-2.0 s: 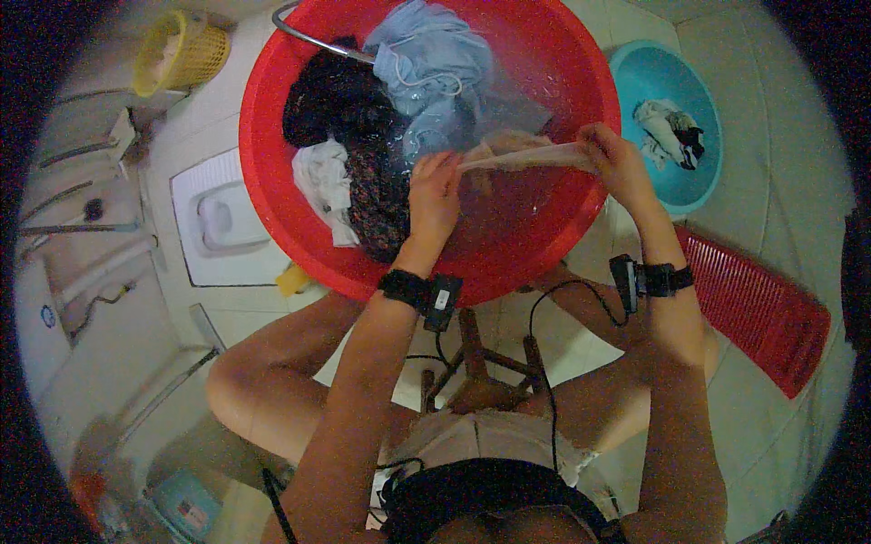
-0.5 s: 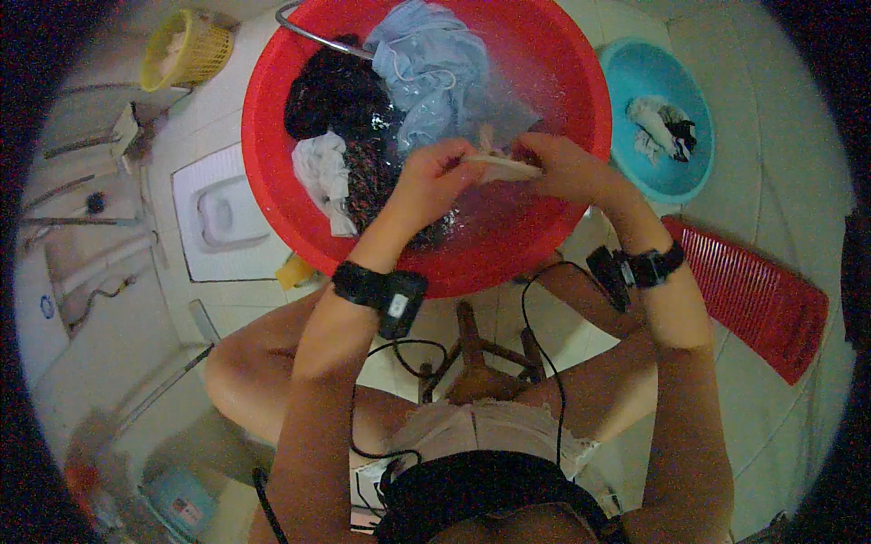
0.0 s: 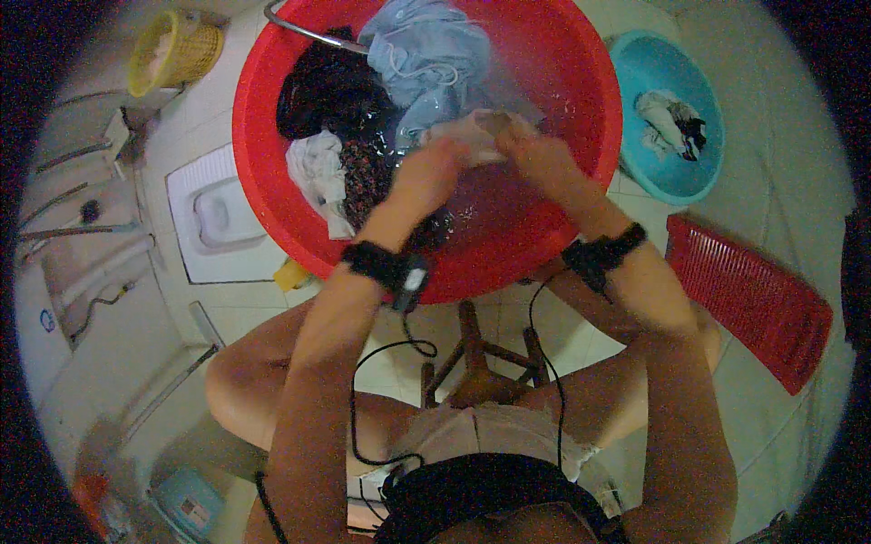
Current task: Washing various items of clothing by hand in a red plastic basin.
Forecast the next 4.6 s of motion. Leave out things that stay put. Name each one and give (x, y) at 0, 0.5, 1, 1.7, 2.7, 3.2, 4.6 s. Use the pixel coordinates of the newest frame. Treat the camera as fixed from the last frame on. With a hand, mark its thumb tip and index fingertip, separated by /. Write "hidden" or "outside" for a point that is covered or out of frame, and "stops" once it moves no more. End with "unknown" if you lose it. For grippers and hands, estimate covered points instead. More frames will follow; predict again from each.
small beige garment: (476, 135) (480, 170) (515, 146) (484, 160) (505, 204) (496, 187) hidden
left hand: (451, 163)/(459, 149) (457, 220)/(460, 218) (438, 119)/(434, 119) (469, 206)/(472, 201) (515, 258)/(532, 234) (485, 230)/(475, 229) (459, 276)/(439, 254)
right hand: (504, 153)/(499, 131) (498, 183)/(499, 169) (581, 115)/(569, 103) (476, 180)/(475, 168) (527, 186)/(498, 192) (489, 165)/(487, 166) (576, 308)/(590, 273)

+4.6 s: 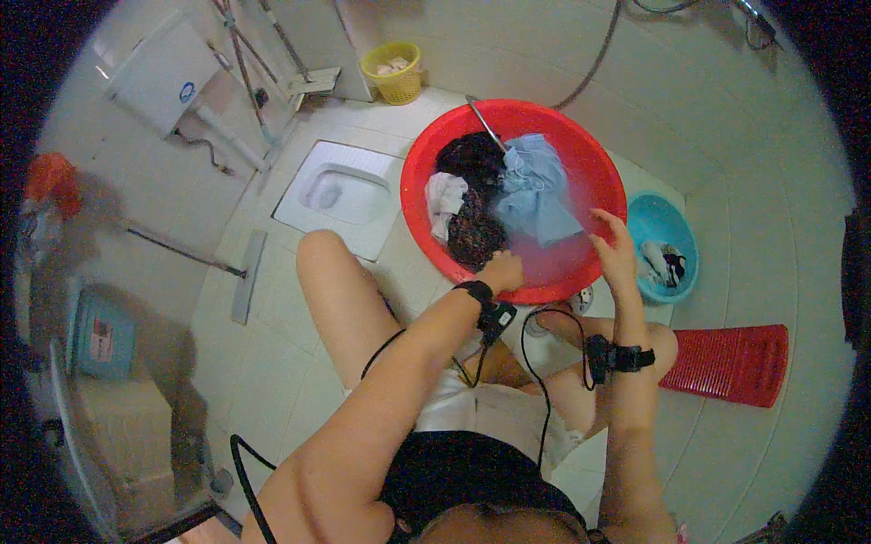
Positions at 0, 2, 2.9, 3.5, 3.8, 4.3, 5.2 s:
black garment: (467, 155) (564, 212) (550, 284) (535, 262) (555, 235) (515, 248) (527, 164)
left hand: (526, 274)/(516, 263) (553, 154)/(558, 150) (479, 224)/(474, 215) (538, 270)/(519, 238) (515, 209)/(512, 207) (523, 187)/(518, 182) (452, 117)/(477, 113)
right hand: (599, 236)/(604, 212) (560, 205)/(547, 203) (579, 266)/(582, 269) (562, 240)/(558, 242) (579, 193)/(574, 187) (557, 227)/(557, 225) (621, 173)/(616, 171)

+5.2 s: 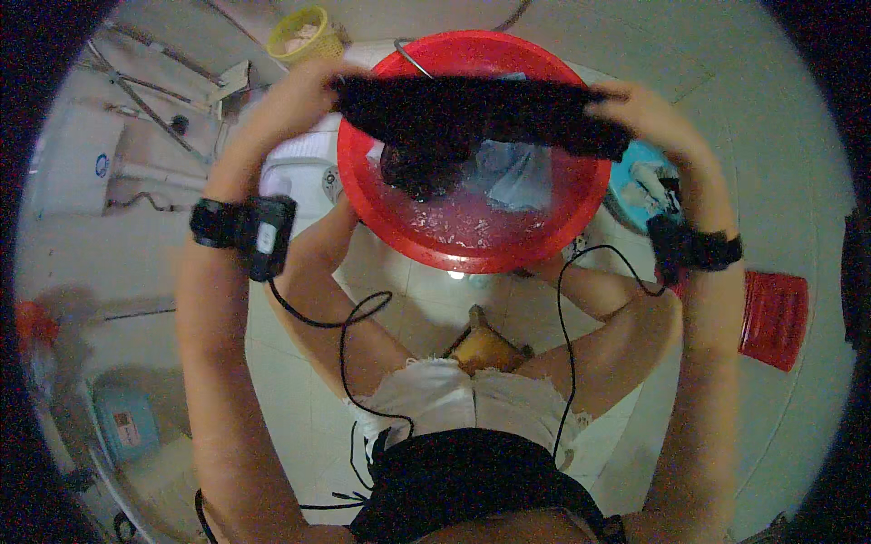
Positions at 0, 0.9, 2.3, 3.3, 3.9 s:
black garment: (470, 112) (483, 219) (486, 216) (445, 238) (431, 207)
left hand: (346, 98)/(376, 81) (462, 246)/(451, 247) (466, 228)/(450, 230) (426, 228)/(413, 221) (413, 210)/(421, 206)
right hand: (590, 115)/(581, 109) (496, 237)/(508, 225) (493, 235)/(489, 213) (464, 231)/(471, 212) (424, 186)/(442, 195)

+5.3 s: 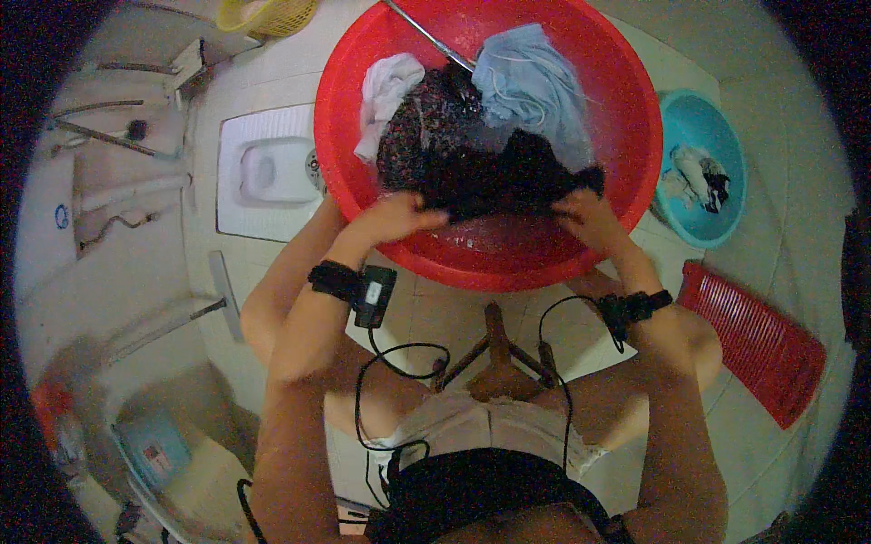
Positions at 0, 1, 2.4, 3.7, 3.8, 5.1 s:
black garment: (504, 180) (514, 195) (499, 217) (549, 208) (549, 202) (498, 197)
left hand: (439, 217)/(420, 218) (473, 210)/(482, 198) (476, 192)/(477, 188) (410, 207)/(470, 191) (401, 217)/(468, 194) (452, 199)/(460, 175)
right hand: (562, 215)/(561, 200) (512, 185)/(512, 162) (529, 221)/(529, 216) (672, 205)/(658, 174) (664, 218)/(650, 176) (540, 198)/(530, 170)

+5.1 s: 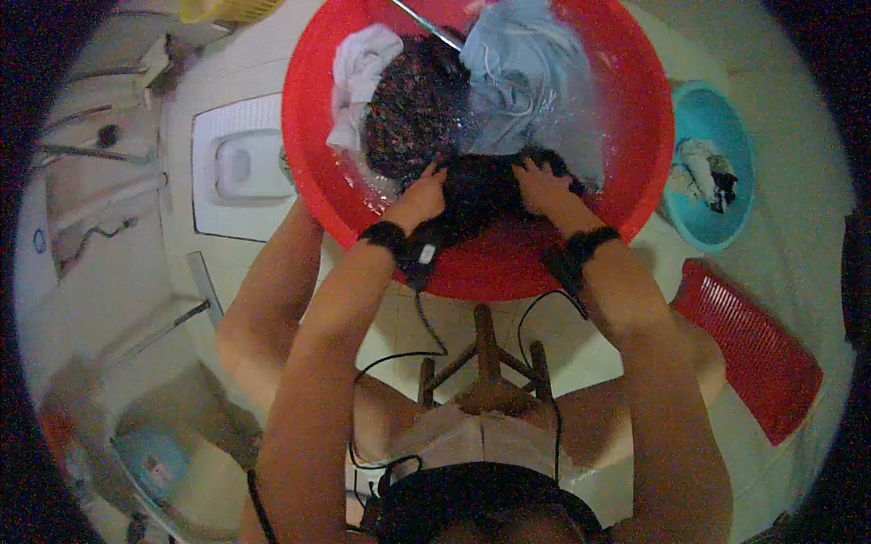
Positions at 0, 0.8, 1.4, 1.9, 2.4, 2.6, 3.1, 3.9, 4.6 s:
black garment: (486, 190) (507, 202) (502, 203) (490, 189) (545, 222) (527, 199) (492, 181) (491, 203) (502, 211)
left hand: (436, 192)/(446, 166) (428, 226)/(445, 167) (456, 210)/(456, 190) (435, 218)/(434, 205) (384, 214)/(411, 99) (429, 236)/(426, 148) (451, 207)/(461, 183) (413, 209)/(433, 182) (506, 189)/(457, 120)
right hand: (532, 192)/(521, 161) (570, 226)/(567, 179) (531, 206)/(525, 193) (522, 217)/(516, 190) (693, 264)/(696, 141) (611, 248)/(627, 169) (511, 199)/(500, 180) (559, 211)/(525, 181) (537, 196)/(526, 165)

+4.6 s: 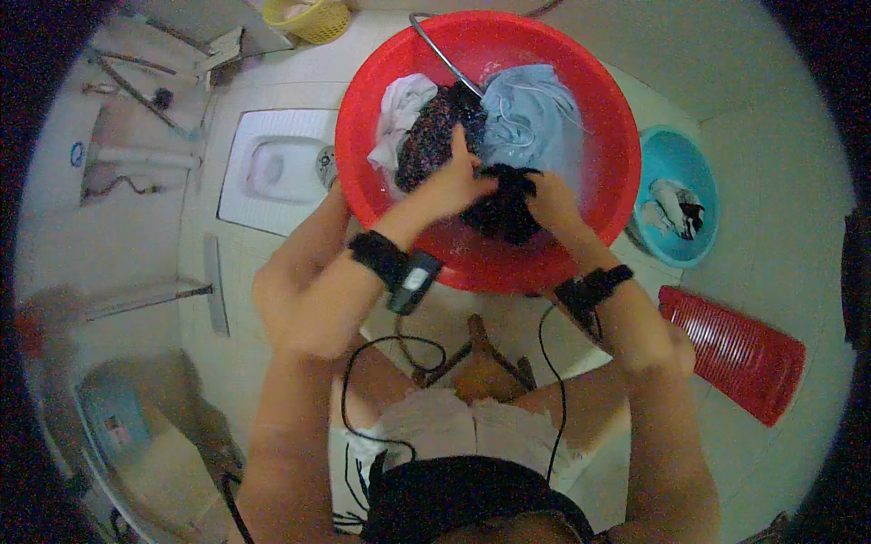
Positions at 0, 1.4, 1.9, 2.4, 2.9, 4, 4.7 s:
black garment: (504, 204) (617, 178) (554, 174) (522, 168) (534, 173) (555, 181) (592, 240)
left hand: (510, 177)/(476, 130) (549, 206)/(541, 155) (527, 139)/(564, 140) (502, 165)/(531, 177) (575, 230)/(542, 191) (550, 179)/(559, 179) (543, 239)/(530, 226)
right hand: (532, 196)/(524, 173) (665, 138)/(656, 123) (567, 205)/(545, 190) (552, 149)/(540, 144) (549, 174)/(561, 152) (577, 119)/(570, 121) (597, 200)/(608, 193)

